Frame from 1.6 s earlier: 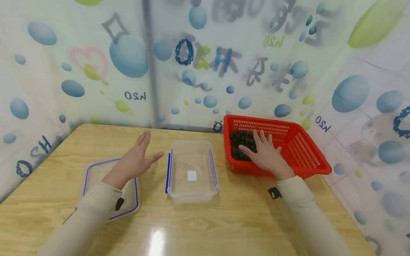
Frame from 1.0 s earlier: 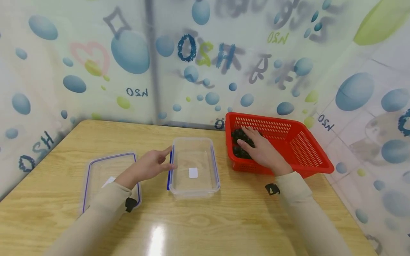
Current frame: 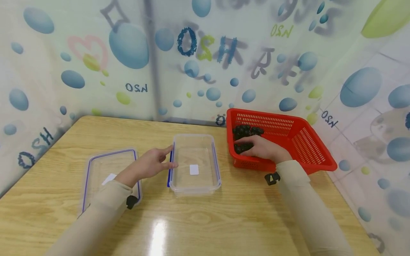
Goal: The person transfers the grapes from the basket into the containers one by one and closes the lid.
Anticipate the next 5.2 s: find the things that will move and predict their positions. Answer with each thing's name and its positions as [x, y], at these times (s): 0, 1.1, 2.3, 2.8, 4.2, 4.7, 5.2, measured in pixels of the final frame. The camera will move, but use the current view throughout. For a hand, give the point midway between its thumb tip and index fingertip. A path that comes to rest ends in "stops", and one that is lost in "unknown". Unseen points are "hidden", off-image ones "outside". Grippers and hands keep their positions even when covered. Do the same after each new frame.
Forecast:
bunch of dark grapes: [243, 146] [248, 142] [183, 148] [182, 153] [193, 138] stops
right hand: [234, 149] [243, 131] [179, 144] [179, 152] [239, 133] [243, 132] [253, 123]

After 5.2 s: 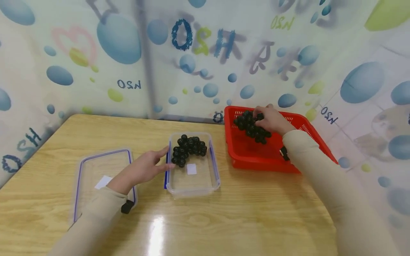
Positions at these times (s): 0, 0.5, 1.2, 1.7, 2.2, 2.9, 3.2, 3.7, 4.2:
bunch of dark grapes: [252, 126] [253, 119] [224, 125] [204, 146] [195, 160] [186, 167] stops
right hand: [252, 121] [255, 113] [228, 119] [204, 140] [193, 153] [180, 167] [178, 174] [176, 171] [175, 167]

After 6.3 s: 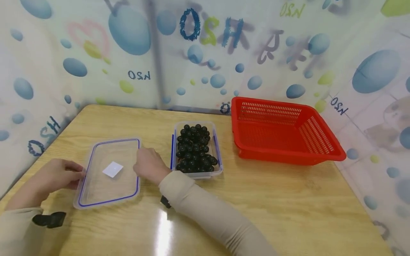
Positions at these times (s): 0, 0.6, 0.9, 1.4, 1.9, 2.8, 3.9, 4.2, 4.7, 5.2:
clear plastic lid with blue seal: [112, 171] [162, 134] [195, 135] [195, 138] [195, 141] [198, 126] [195, 147] [195, 147] [194, 147] hidden
left hand: [78, 171] [131, 132] [167, 133] [169, 137] [169, 137] [167, 122] [175, 139] [171, 138] [169, 142] unknown
right hand: [139, 167] [185, 126] [214, 128] [214, 133] [214, 134] [222, 116] [210, 134] [215, 138] [215, 140] unknown

